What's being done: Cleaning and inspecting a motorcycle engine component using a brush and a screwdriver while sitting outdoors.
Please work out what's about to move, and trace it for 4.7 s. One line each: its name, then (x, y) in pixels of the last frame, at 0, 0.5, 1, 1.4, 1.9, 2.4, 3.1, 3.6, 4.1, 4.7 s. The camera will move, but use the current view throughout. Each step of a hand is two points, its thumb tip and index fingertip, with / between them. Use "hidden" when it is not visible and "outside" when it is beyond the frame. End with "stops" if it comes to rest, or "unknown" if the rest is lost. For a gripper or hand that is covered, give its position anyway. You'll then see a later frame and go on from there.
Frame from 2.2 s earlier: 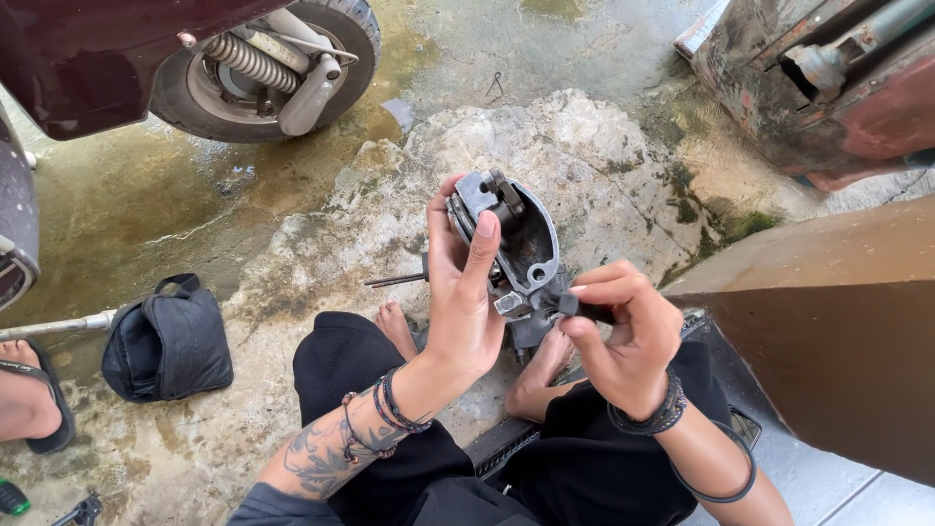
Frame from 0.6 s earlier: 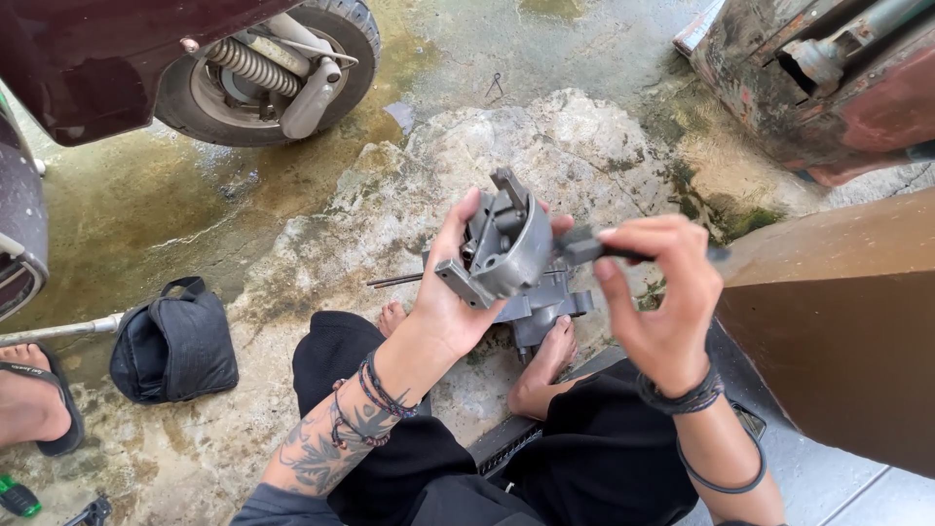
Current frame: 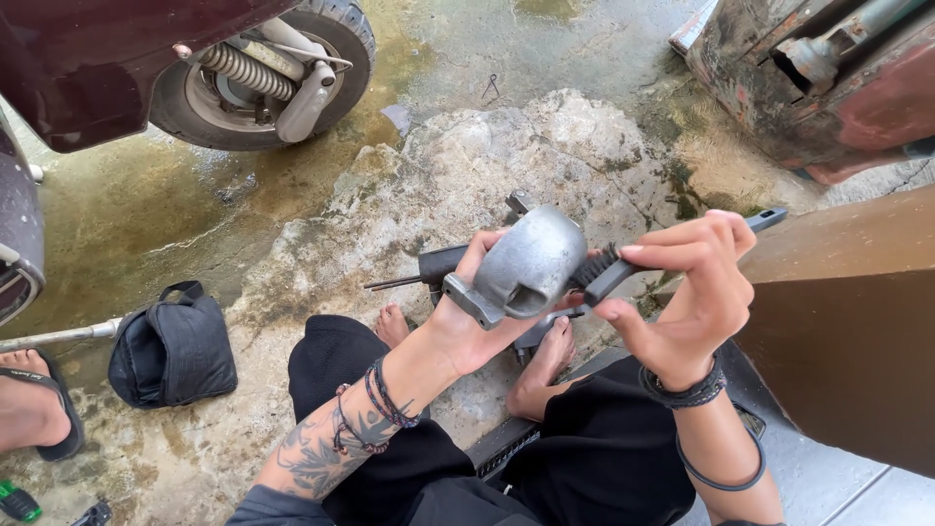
gray metal gear selector housing: (523, 263) (518, 275) (523, 286) (525, 291) (538, 301) (534, 301) (521, 295) (520, 306) (526, 330) (540, 319)
gray-handled wire brush: (657, 256) (656, 276) (646, 304) (656, 299) (643, 322) (638, 324) (678, 269) (675, 264) (651, 271) (619, 277)
left hand: (519, 231)/(554, 230) (510, 240)/(605, 247) (507, 245)/(560, 247) (507, 246)/(550, 233) (531, 261)/(563, 246) (532, 259)/(559, 244) (515, 253)/(532, 231) (513, 254)/(539, 235) (522, 293)/(581, 260) (541, 302)/(573, 235)
right hand: (578, 333)/(612, 270) (589, 339)/(625, 275) (579, 376)/(611, 302) (591, 372)/(613, 299) (581, 415)/(593, 332) (564, 422)/(583, 342) (567, 348)/(609, 289) (576, 347)/(607, 285) (607, 341)/(624, 281) (610, 280)/(617, 272)

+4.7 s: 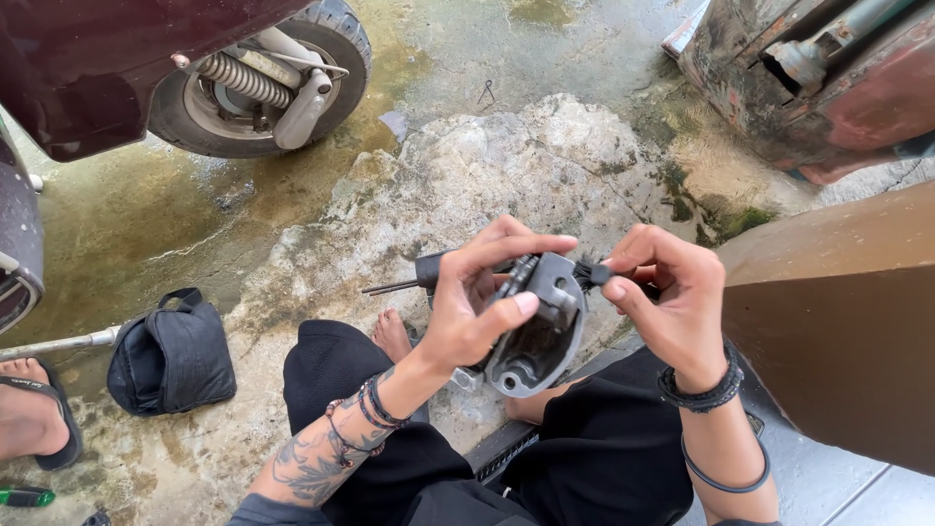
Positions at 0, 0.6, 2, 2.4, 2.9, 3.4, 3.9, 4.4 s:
gray metal gear selector housing: (535, 321) (506, 292) (504, 281) (504, 286) (500, 280) stops
gray-handled wire brush: (614, 279) (599, 337) (587, 324) (610, 311) (594, 315) (598, 321) stops
left hand: (536, 304)/(567, 239) (502, 256)/(555, 217) (501, 242)/(555, 221) (505, 247)/(558, 226) (499, 243)/(551, 222) (504, 243)/(552, 221) (498, 236)/(545, 212) (498, 235)/(539, 213)
right hand: (604, 282)/(611, 275) (545, 383)/(572, 337) (535, 360)/(569, 321) (557, 341)/(589, 305) (541, 348)/(573, 311) (539, 350)/(576, 315) (521, 366)/(558, 329) (533, 359)/(566, 324)

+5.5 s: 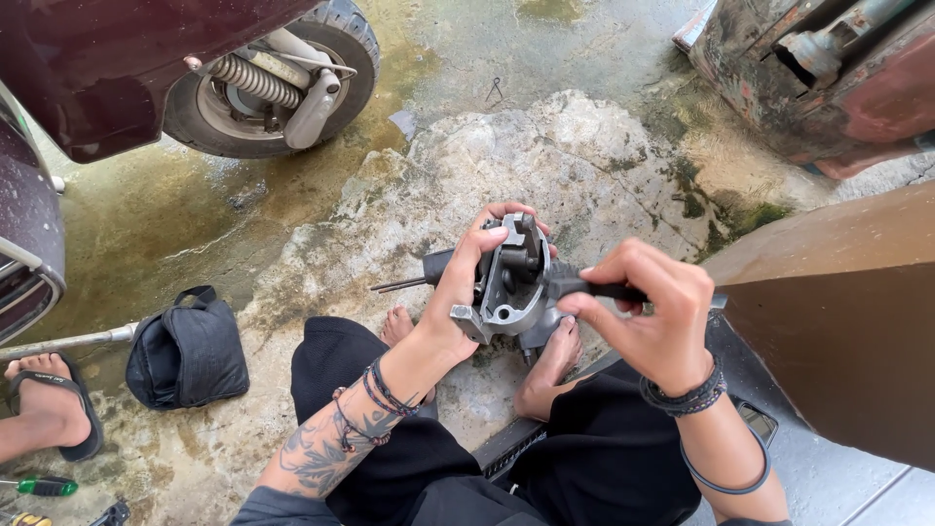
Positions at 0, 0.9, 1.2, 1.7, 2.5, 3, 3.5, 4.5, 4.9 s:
gray metal gear selector housing: (511, 278) (495, 267) (495, 265) (474, 258) (505, 276) (478, 271) (490, 261) (516, 272) (534, 268)
gray-handled wire brush: (621, 292) (618, 289) (587, 321) (578, 318) (574, 335) (610, 290) (587, 275) (658, 224) (668, 216)
left hand: (504, 229)/(530, 215) (472, 224)/(489, 197) (471, 223)/(486, 194) (437, 224)/(438, 187) (472, 233)/(475, 198) (435, 214)/(460, 191) (468, 213)/(490, 210) (465, 210)/(550, 200) (482, 213)/(565, 195)
right hand: (559, 299)/(588, 281) (549, 314)/(577, 289) (512, 359)/(542, 324) (520, 337)/(543, 311) (524, 355)/(543, 330) (547, 294)/(570, 274) (560, 275)/(563, 254) (569, 276)/(590, 250) (565, 284)/(600, 258)

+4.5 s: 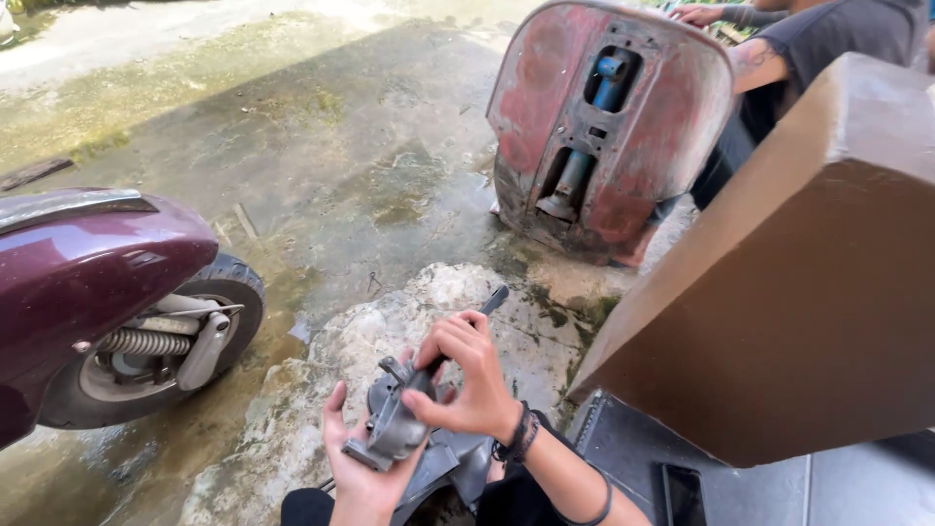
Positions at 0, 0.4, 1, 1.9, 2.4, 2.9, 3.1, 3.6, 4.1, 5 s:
gray-handled wire brush: (453, 345) (464, 337) (469, 366) (479, 344) (469, 370) (465, 370) (471, 364) (469, 376) (476, 357) (467, 385)
left hand: (340, 382)/(405, 353) (353, 380)/(410, 346) (367, 386)/(424, 351) (362, 393)/(417, 362) stops
right hand: (406, 397)/(425, 376) (413, 405)/(437, 379) (420, 449)/(439, 409) (421, 433)/(436, 401) (419, 448)/(437, 414) (420, 466)/(433, 431) (421, 441)/(441, 412) (418, 471)/(440, 435) (420, 452)/(443, 416) (418, 474)/(439, 439)

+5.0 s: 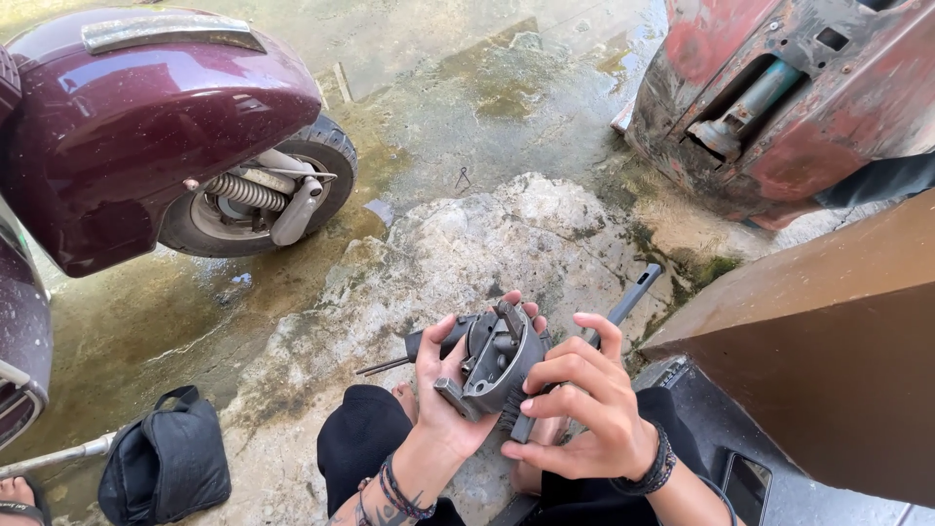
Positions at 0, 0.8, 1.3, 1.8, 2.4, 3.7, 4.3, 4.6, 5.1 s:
gray-handled wire brush: (586, 351) (586, 347) (599, 327) (591, 339) (596, 334) (590, 337) (591, 335) (586, 346) (594, 331)
right hand: (508, 434)/(537, 401) (499, 433)/(532, 406) (505, 415)/(538, 388) (505, 417)/(539, 389) (502, 425)/(535, 395) (506, 403)/(538, 378) (500, 422)/(533, 391) (497, 431)/(530, 400) (503, 416)/(536, 388)

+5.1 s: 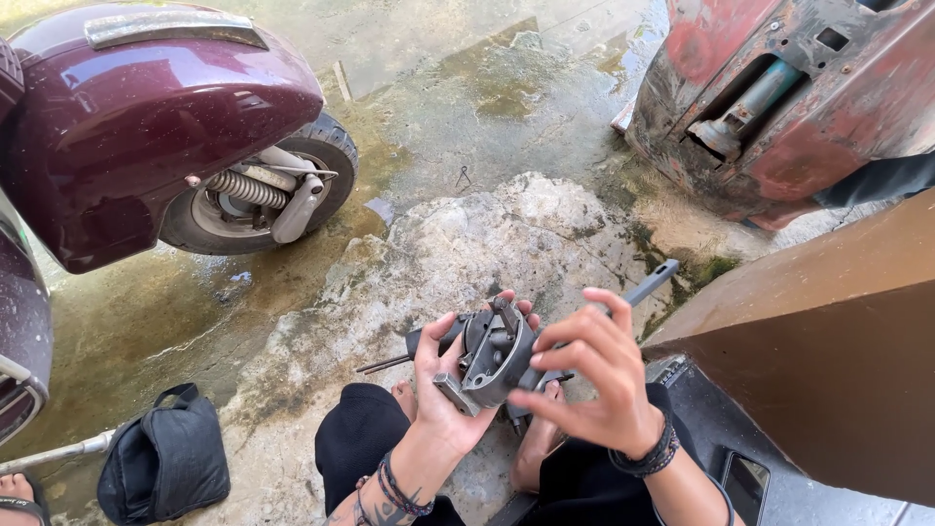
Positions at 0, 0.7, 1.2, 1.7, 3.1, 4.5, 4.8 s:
gray-handled wire brush: (596, 327) (588, 338) (595, 325) (596, 321) (578, 340) (581, 326) (552, 335)
right hand: (506, 410)/(538, 383) (505, 427)/(536, 394) (506, 411)/(539, 381) (507, 405)/(540, 374) (507, 435)/(531, 394) (514, 401)/(541, 369) (551, 416)/(509, 323)

